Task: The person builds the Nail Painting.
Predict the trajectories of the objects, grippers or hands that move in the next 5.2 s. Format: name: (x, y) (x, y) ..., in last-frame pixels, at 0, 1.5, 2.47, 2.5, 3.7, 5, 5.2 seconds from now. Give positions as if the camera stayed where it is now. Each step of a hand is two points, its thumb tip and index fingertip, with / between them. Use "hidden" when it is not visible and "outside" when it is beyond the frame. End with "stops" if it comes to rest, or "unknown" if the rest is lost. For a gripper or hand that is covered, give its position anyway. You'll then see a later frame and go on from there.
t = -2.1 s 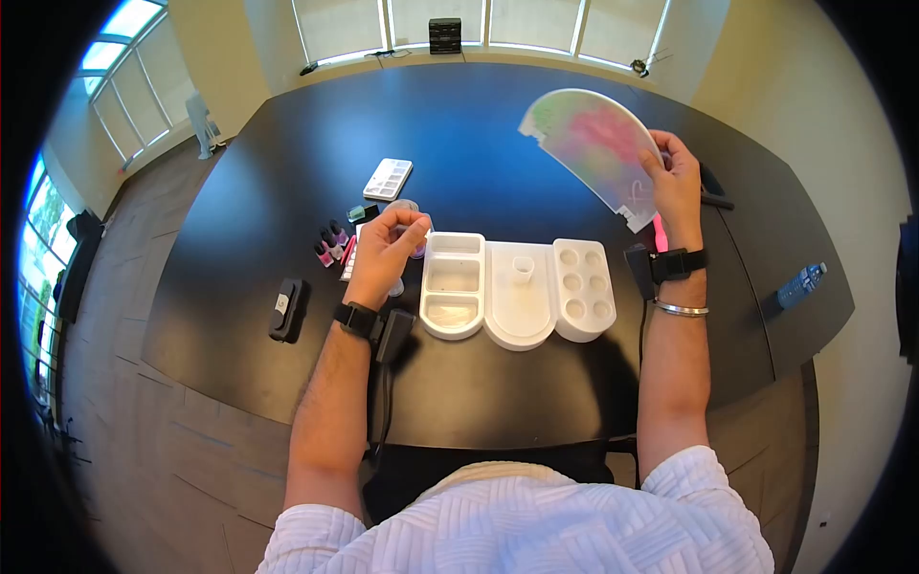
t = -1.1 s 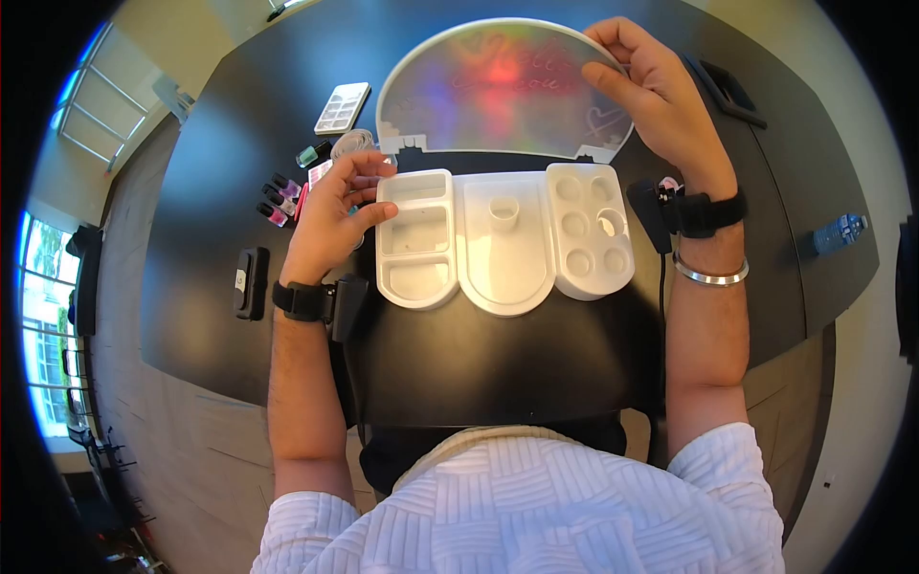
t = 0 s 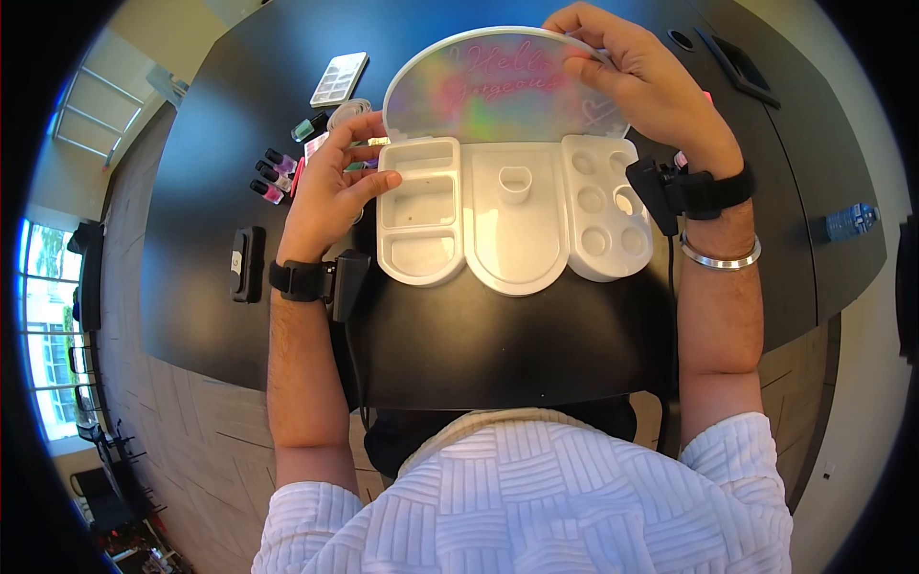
semicircular holographic backdrop panel: (503, 86) (490, 101) (489, 102) (489, 102) (491, 102) (480, 108) (481, 106)
left hand: (399, 174)/(385, 114) (408, 152)/(395, 87) (398, 148)/(396, 95) (399, 148)/(396, 95) (394, 141)/(393, 98) (383, 117)/(382, 116) (384, 120)/(381, 120)
right hand: (574, 62)/(550, 43) (539, 74)/(491, 31) (543, 79)/(536, 65) (544, 79)/(539, 67) (550, 82)/(549, 68) (544, 81)/(544, 65) (530, 108)/(550, 63)

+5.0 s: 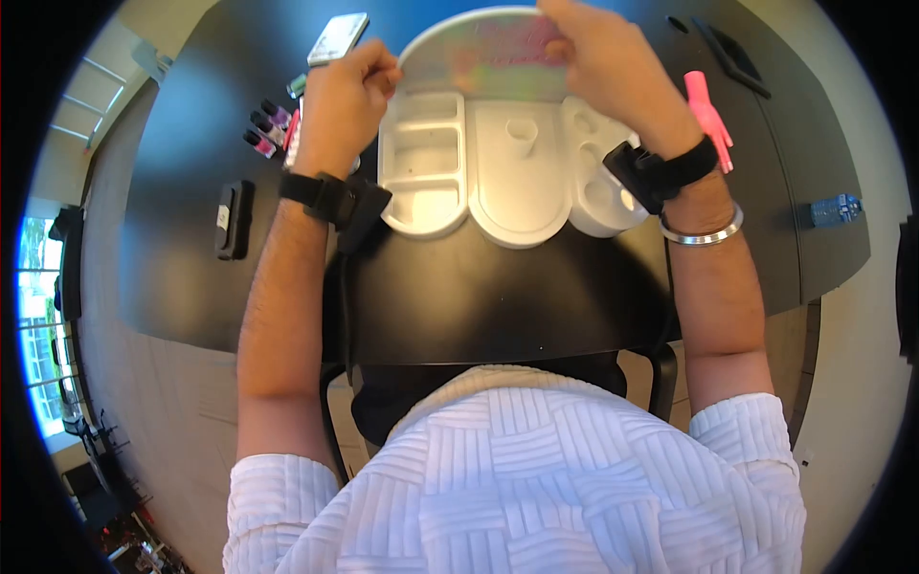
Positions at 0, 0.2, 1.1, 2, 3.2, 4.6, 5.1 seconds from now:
semicircular holographic backdrop panel: (492, 56) (492, 57) (526, 46) stops
pink practice hand: (708, 119) (708, 119) (708, 119) (714, 123) (445, 140) (515, 139) (504, 138)
left hand: (389, 66)/(388, 66) (391, 70)/(387, 70) (371, 52)/(351, 77) (389, 63)/(364, 89) (434, 91)/(454, 63) (432, 97)/(438, 93) (433, 98)/(437, 95)
right hand: (552, 40)/(554, 25) (536, 64)/(559, 24) (620, 24)/outside (709, 151)/(732, 144) (455, 275)/(486, 171) (493, 174)/(523, 111) (464, 196)/(514, 114)

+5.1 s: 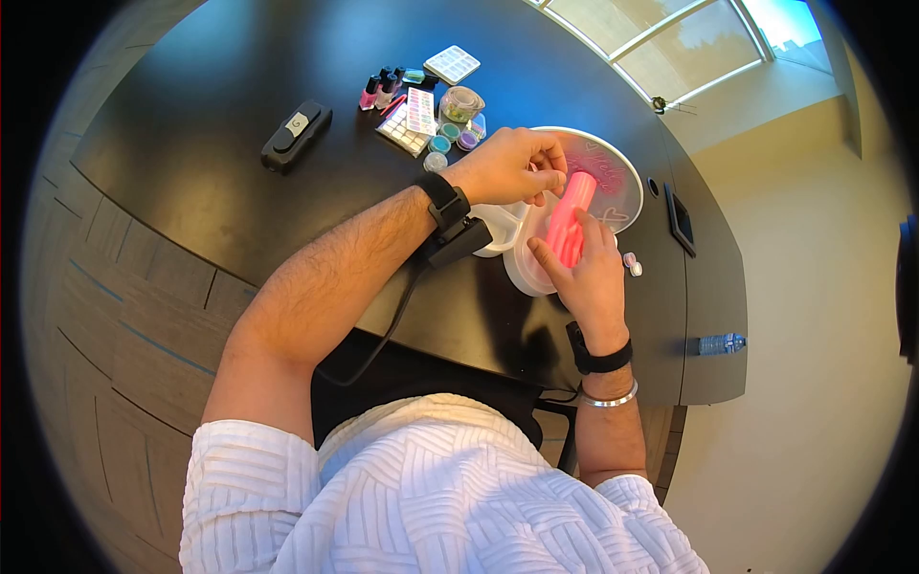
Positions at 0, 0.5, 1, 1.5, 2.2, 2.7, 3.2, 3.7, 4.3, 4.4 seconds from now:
small white glitter jar: (636, 268) (636, 268) (636, 268) (636, 268) (636, 268) (636, 268) (637, 269) (638, 270) (619, 281) (615, 281)
left hand: (563, 175)/(558, 173) (562, 176)/(558, 173) (563, 182)/(556, 178) (558, 189)/(554, 187) (556, 189)/(552, 186) (554, 182)/(550, 178) (553, 169)/(549, 167) (547, 149)/(540, 147) stops
right hand: (532, 242)/(579, 209) (523, 241)/(574, 209) (522, 241)/(571, 215) (523, 250)/(573, 230) (526, 246)/(572, 233) (529, 236)/(573, 223) (643, 243)/(651, 232) (635, 276)/(641, 253) (625, 284)/(628, 275) (618, 288)/(622, 276)

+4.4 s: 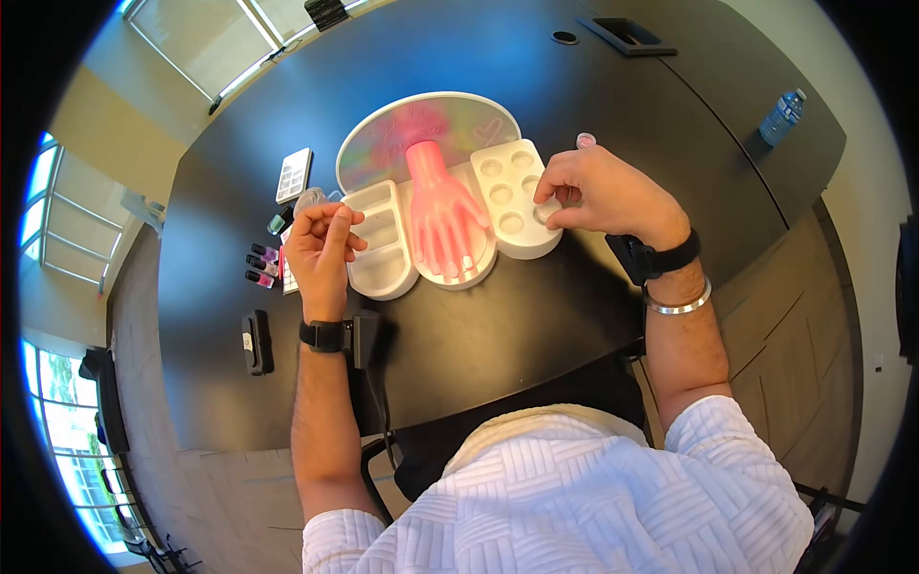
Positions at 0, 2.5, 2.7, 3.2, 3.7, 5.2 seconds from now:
small silver glitter jar: (327, 276) (327, 276) (327, 276) (327, 276) (329, 274) (518, 222)
left hand: (340, 206)/(341, 203) (338, 203)/(340, 202) (338, 204)/(338, 203) (259, 217)/(258, 214) (329, 271)/(316, 269) (516, 225)/(514, 214)
right hand: (554, 216)/(551, 197) (558, 213)/(546, 194) (556, 218)/(545, 201) (559, 219)/(548, 196) (633, 190)/(649, 161) (696, 227)/(725, 187)

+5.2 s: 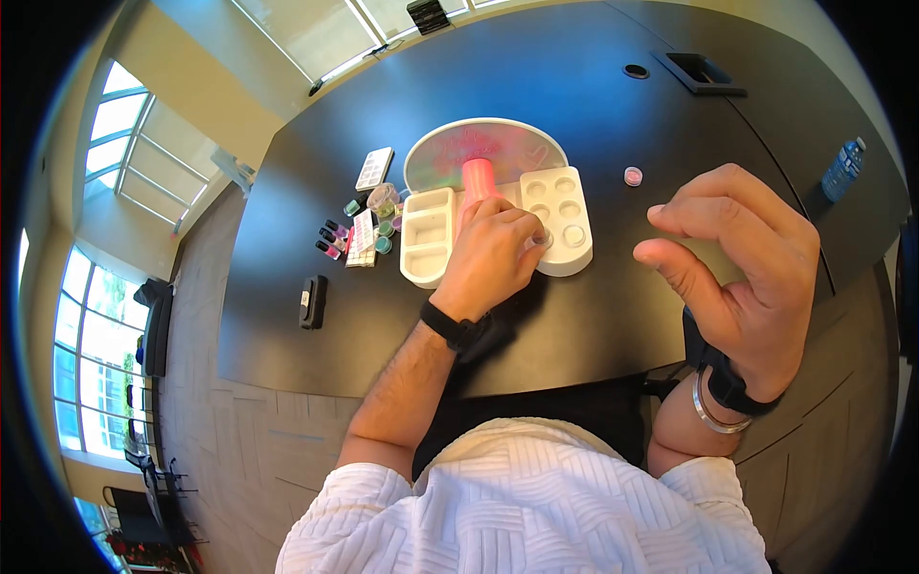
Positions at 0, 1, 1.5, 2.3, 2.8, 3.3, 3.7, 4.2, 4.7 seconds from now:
small purple glitter jar: (396, 224) (396, 224) (396, 224) (394, 243) (387, 242) (548, 319) (574, 317) (535, 187) (542, 186)
small teal glitter jar: (383, 245) (383, 245) hidden hidden (368, 248) (417, 267) (467, 288) (543, 318) (543, 318)
left hand: (539, 242)/(538, 232) (376, 212)/(369, 206) (397, 225)/(397, 211) (394, 250)/(396, 229) (381, 251)/(384, 225) (538, 319)/(557, 305) (563, 316)/(577, 306) (522, 192)/(529, 171) (526, 183)/(528, 180)

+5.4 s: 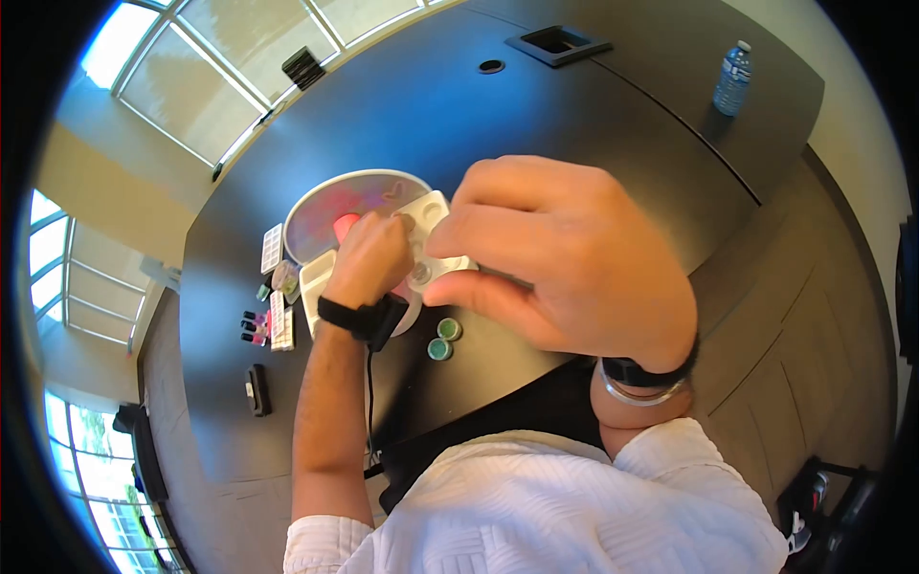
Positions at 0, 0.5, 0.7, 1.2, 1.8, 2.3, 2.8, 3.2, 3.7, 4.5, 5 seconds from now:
small green glitter jar: (449, 329) (449, 329) (449, 329) (449, 329) hidden hidden (449, 329) (399, 271) (403, 255) (407, 252) (388, 269)
small teal glitter jar: (439, 349) (439, 349) (439, 349) (436, 350) (440, 333) (475, 336) (471, 336) (471, 336) (471, 336) (471, 336) (479, 332)
left hand: (407, 236)/(409, 235) (401, 259)/(412, 238) (420, 309)/(422, 288) (443, 359)/(426, 338) (449, 341)/(443, 317) (481, 345)/(482, 320) (447, 335)/(454, 314) (411, 274)/(408, 251) (411, 253)/(408, 238) (408, 245)/(406, 242) (487, 340)/(492, 310)
right hand: (436, 298)/(449, 246) (438, 298)/(444, 255) (441, 294)/(443, 254) (450, 286)/(458, 239) (458, 225)/(488, 182) (465, 215)/(490, 182) (460, 221)/(486, 190) (466, 223)/(490, 195) (450, 235)/(481, 197) unknown

